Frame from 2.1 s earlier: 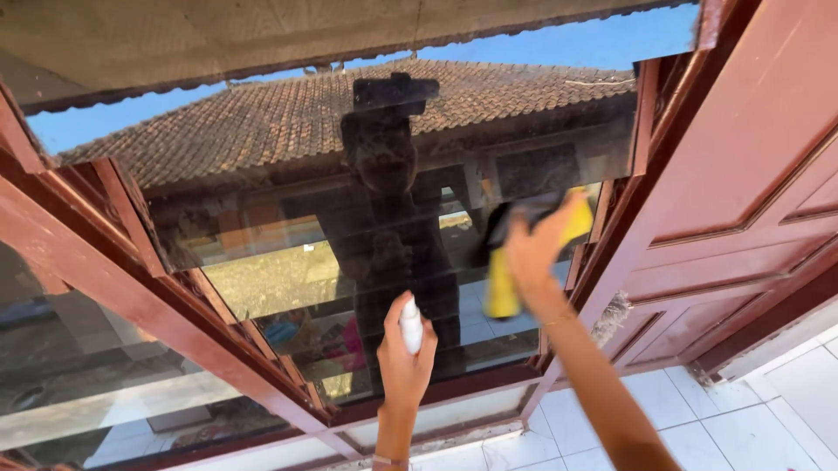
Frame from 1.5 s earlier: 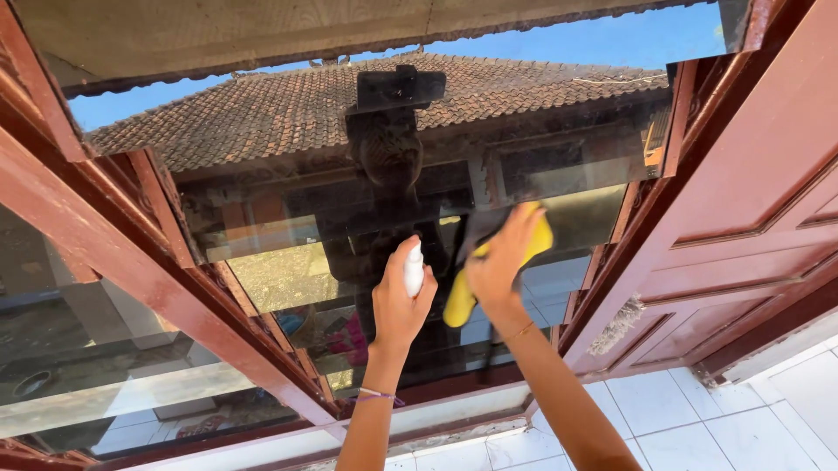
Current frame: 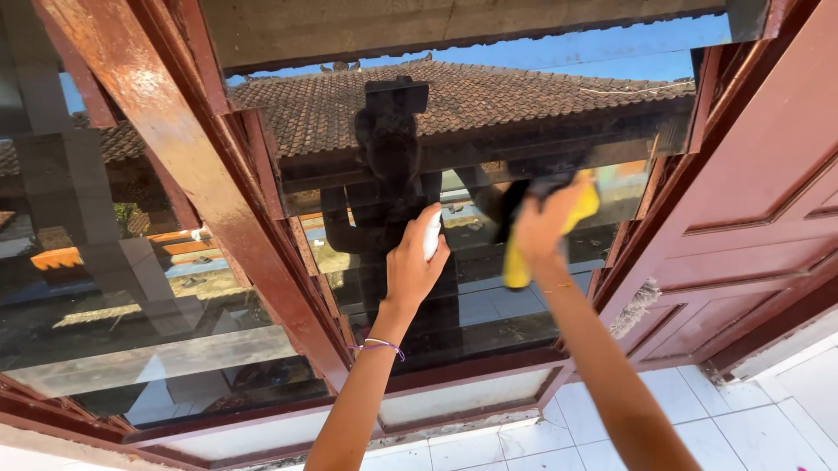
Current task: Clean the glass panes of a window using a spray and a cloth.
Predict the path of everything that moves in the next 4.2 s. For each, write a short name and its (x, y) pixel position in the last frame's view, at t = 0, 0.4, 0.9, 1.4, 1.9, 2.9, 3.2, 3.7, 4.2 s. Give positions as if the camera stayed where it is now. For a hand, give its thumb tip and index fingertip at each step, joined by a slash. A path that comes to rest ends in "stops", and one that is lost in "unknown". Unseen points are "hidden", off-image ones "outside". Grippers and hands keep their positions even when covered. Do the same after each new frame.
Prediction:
small white spray bottle: (432, 234) (455, 232) (463, 234) (462, 233) (468, 233) (474, 221) (473, 219) (434, 232) (388, 247)
yellow and grey cloth: (545, 222) (566, 227) (575, 238) (582, 237) (582, 232) (577, 212) (580, 208) (517, 228) (487, 244)
left hand: (443, 237)/(436, 206) (465, 234)/(460, 204) (472, 237)/(469, 208) (472, 235)/(469, 205) (480, 235)/(476, 206) (483, 225)/(479, 192) (482, 224)/(478, 191) (445, 234)/(436, 202) (400, 248)/(388, 218)
right hand: (530, 197)/(579, 176) (553, 217)/(593, 177) (564, 237)/(599, 193) (581, 225)/(609, 210) (582, 214)/(613, 198) (577, 192)/(605, 180) (577, 188)/(622, 157) (520, 210)/(535, 165) (476, 243)/(474, 213)

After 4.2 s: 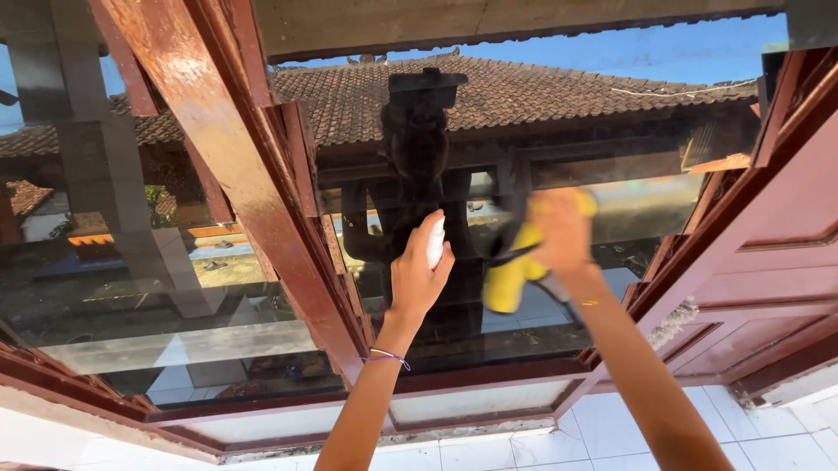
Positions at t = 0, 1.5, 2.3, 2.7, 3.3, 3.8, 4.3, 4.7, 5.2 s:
small white spray bottle: (435, 242) (489, 232) (491, 230) (488, 232) (480, 240) (468, 249) (471, 247) (471, 245) (451, 243)
yellow and grey cloth: (532, 246) (640, 228) (652, 242) (669, 234) (644, 241) (626, 241) (575, 250) (586, 237) (636, 227)
left hand: (447, 244)/(438, 213) (502, 233)/(498, 202) (504, 231)/(495, 200) (502, 234)/(490, 202) (492, 242)/(482, 209) (480, 252)/(470, 218) (484, 250)/(472, 216) (485, 248)/(476, 215) (463, 245)/(453, 212)
right hand: (521, 244)/(521, 213) (654, 196)/(705, 181) (651, 229)/(674, 208) (663, 205)/(704, 181) (643, 223)/(683, 207) (617, 219)/(670, 191) (561, 238)/(597, 194) (591, 200)/(641, 192) (644, 188)/(684, 176)

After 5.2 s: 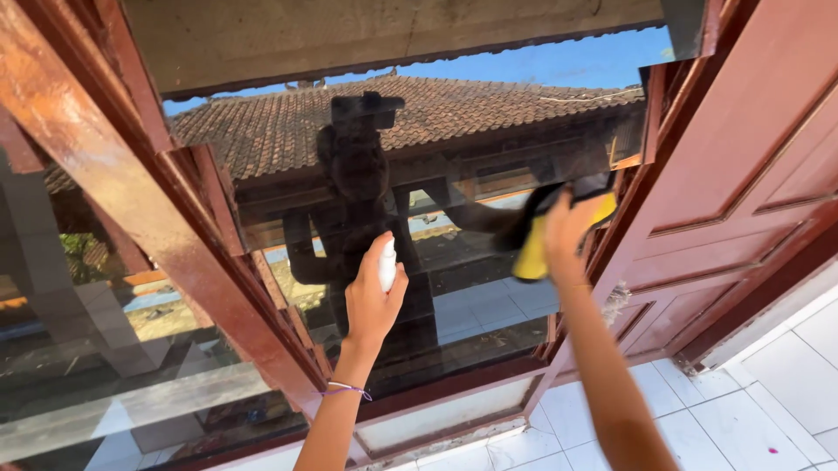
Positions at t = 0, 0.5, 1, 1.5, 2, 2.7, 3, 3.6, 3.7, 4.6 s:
small white spray bottle: (388, 264) (369, 265) (358, 271) (321, 291) (330, 286) (361, 294) (403, 286) (481, 249) (478, 247) (391, 277)
yellow and grey cloth: (562, 225) (514, 244) (417, 269) (417, 268) (497, 251) (543, 265) (501, 254) (531, 249) (544, 241) (439, 264)
left hand: (400, 265)/(384, 234) (382, 264)/(365, 235) (371, 272)/(354, 241) (336, 289)/(315, 262) (346, 284)/(325, 257) (376, 293)/(358, 265) (417, 286)/(403, 255) (491, 253)/(485, 221) (488, 251)/(484, 218) (403, 284)/(390, 248)
right hand: (562, 189)/(595, 174) (511, 237)/(532, 190) (398, 285)/(390, 250) (399, 258)/(445, 217) (483, 249)/(514, 218) (528, 261)/(532, 239) (486, 240)/(493, 213) (525, 224)/(549, 187) (539, 210)/(581, 183) (419, 269)/(416, 238)

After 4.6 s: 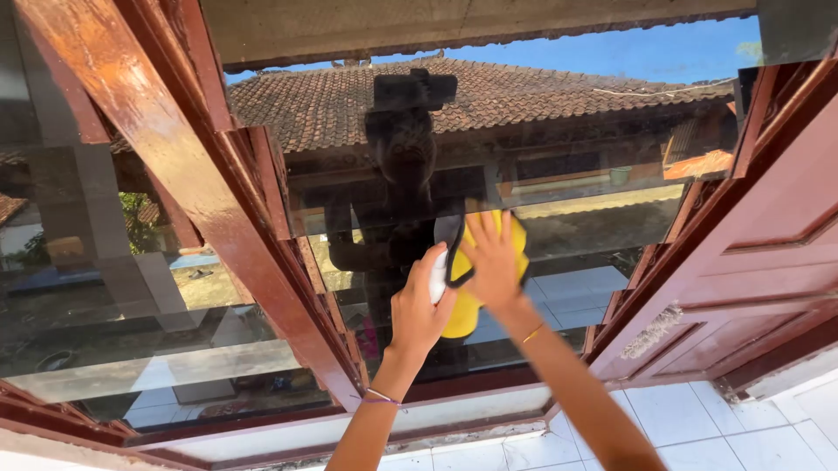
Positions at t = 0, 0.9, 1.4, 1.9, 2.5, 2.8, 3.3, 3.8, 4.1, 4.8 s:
small white spray bottle: (437, 276) (472, 289) (469, 313) (352, 299) (318, 300) (310, 307) (308, 310) (293, 285) (286, 287) (304, 275)
yellow and grey cloth: (483, 266) (518, 299) (555, 393) (519, 378) (494, 374) (454, 264) (426, 271) (414, 273) (358, 277) (386, 258)
left hand: (449, 285)/(439, 246) (486, 293)/(478, 259) (485, 314)/(472, 282) (368, 294)/(344, 271) (333, 297)/(306, 273) (328, 302)/(301, 278) (324, 307)/(302, 281) (310, 284)/(292, 256) (304, 286)/(281, 258) (320, 278)/(300, 245)
right hand: (462, 269)/(462, 237) (538, 309)/(533, 273) (594, 380)/(576, 353) (547, 366)/(537, 340) (516, 356)/(505, 331) (440, 246)/(475, 214) (417, 271)/(440, 228) (392, 288)/(393, 253) (326, 291)/(328, 252) (358, 262)/(357, 230)

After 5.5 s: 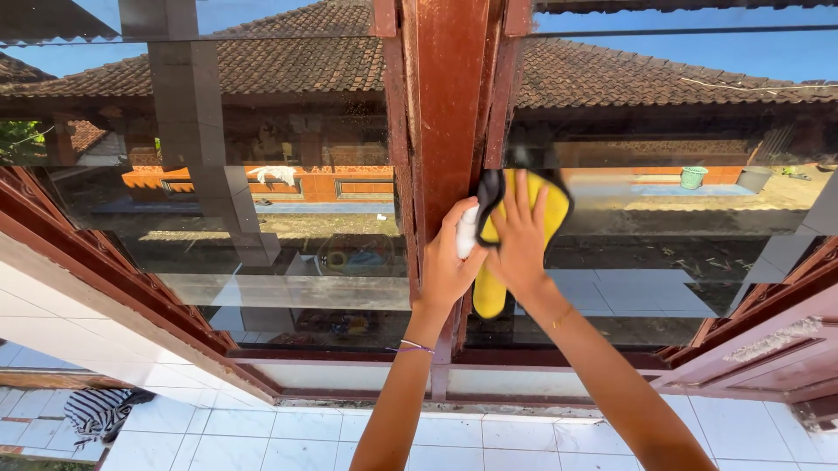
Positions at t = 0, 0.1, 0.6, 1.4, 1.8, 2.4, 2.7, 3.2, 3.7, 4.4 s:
small white spray bottle: (466, 232) (466, 231) (469, 233) (477, 240) (487, 244) (510, 248) (509, 241) (455, 251) (467, 253) (434, 251)
yellow and grey cloth: (519, 230) (518, 252) (516, 258) (624, 259) (535, 248) (568, 231) (599, 250) (532, 229) (644, 239) (493, 251)
left hand: (483, 242)/(468, 200) (481, 235)/(469, 199) (484, 237)/(470, 202) (493, 241)/(479, 209) (502, 244)/(486, 213) (525, 249)/(509, 218) (523, 242)/(508, 210) (470, 249)/(448, 218) (481, 252)/(461, 223) (448, 251)/(429, 222)
right hand: (484, 239)/(492, 202) (494, 262)/(493, 227) (495, 269)/(495, 232) (625, 235)/(682, 209) (499, 254)/(505, 213) (525, 208)/(580, 183) (579, 244)/(588, 207) (499, 198)/(569, 179) (612, 225)/(633, 194) (455, 255)/(453, 236)

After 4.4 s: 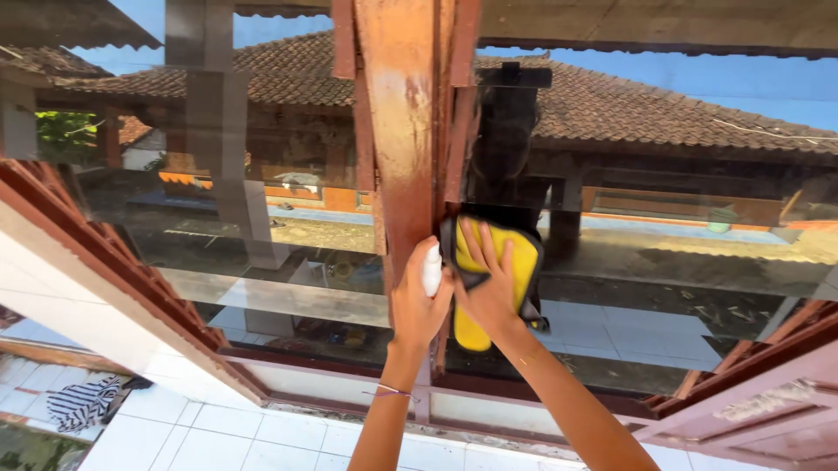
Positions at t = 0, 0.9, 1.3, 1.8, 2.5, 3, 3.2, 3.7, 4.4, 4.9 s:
small white spray bottle: (432, 270) (497, 262) (488, 271) (539, 262) (437, 281) (456, 279) (459, 275) (472, 268) (489, 276) (556, 251)
yellow and grey cloth: (492, 275) (623, 278) (551, 265) (694, 277) (484, 261) (548, 269) (532, 255) (583, 254) (605, 269) (718, 279)
left hand: (446, 271)/(429, 241) (512, 265)/(501, 233) (508, 271)/(487, 240) (555, 265)/(542, 232) (452, 279)/(434, 251) (469, 280)/(453, 250) (473, 276)/(457, 244) (487, 271)/(472, 238) (505, 277)/(491, 245) (571, 253)/(562, 218)
right hand: (455, 276)/(455, 257) (623, 257)/(657, 230) (508, 264)/(512, 228) (683, 254)/(721, 222) (437, 273)/(440, 245) (517, 259)/(522, 228) (491, 242)/(519, 203) (545, 230)/(596, 196) (565, 253)/(620, 216) (702, 253)/(787, 249)

